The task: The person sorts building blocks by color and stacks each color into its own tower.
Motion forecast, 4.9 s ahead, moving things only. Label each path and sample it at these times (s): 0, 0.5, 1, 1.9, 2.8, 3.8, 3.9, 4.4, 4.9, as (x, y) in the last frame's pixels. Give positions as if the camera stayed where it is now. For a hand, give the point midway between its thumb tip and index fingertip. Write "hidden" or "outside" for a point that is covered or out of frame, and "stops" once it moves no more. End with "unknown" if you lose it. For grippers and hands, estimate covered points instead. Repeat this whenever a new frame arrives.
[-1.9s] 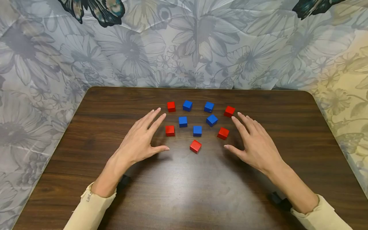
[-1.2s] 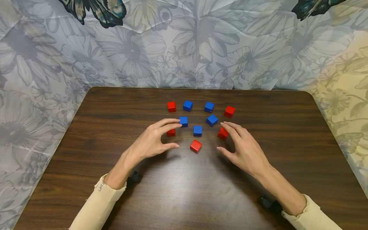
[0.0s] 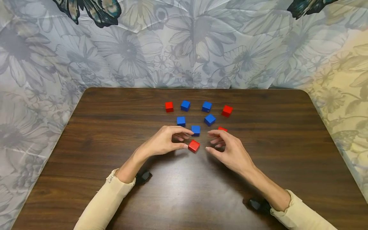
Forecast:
red block: (194, 146) (194, 146) (194, 146) (195, 147) (192, 142) (175, 143) (173, 144) (170, 146) (169, 148)
left hand: (195, 141) (195, 143) (196, 144) (197, 147) (194, 142) (175, 144) (174, 144) (172, 148) (170, 149)
right hand: (213, 142) (208, 145) (204, 148) (203, 150) (201, 143) (183, 144) (182, 145) (179, 148) (177, 149)

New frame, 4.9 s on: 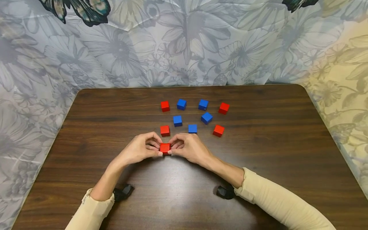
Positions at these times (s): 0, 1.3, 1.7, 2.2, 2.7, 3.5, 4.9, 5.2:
right hand: (173, 150) (173, 152) (176, 147) (176, 139) (175, 131) (173, 128) (171, 131) (170, 132)

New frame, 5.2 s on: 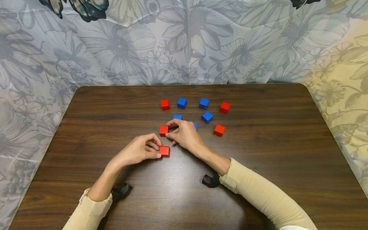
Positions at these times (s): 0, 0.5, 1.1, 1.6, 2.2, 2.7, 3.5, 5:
red block: (164, 131) (164, 131) (166, 131) (171, 134) (175, 139) (177, 143) (174, 148) (173, 151)
right hand: (170, 131) (171, 131) (173, 131) (178, 133) (183, 139) (185, 144) (182, 150) (181, 152)

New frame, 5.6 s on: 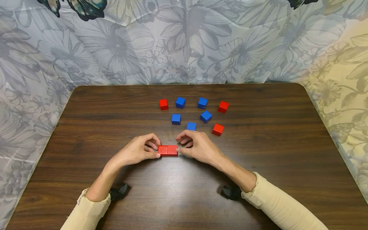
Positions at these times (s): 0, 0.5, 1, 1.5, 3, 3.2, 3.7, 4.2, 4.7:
right hand: (181, 145) (188, 139) (197, 132) (208, 126) (222, 125) (222, 127) (222, 128) stops

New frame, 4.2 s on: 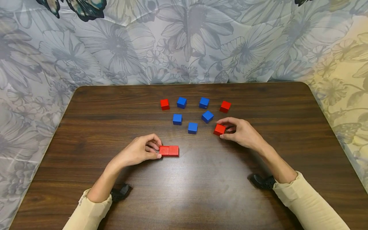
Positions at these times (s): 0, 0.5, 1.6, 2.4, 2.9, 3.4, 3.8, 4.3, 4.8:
red block: (220, 130) (220, 130) (218, 129) (207, 132) (200, 133) (192, 136) (186, 138) (181, 139) (173, 142)
right hand: (224, 130) (224, 130) (222, 130) (212, 133) (205, 135) (197, 138) (192, 138) (186, 140) (178, 143)

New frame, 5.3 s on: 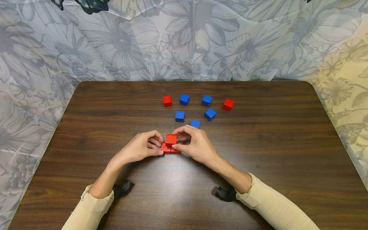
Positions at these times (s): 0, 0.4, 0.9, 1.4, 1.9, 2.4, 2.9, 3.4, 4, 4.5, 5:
red block: (171, 140) (167, 142) (166, 143) stops
right hand: (177, 141) (174, 143) (172, 144) (171, 146) (171, 147) (171, 147) (176, 139) (184, 131) (195, 122) (207, 115) (215, 108)

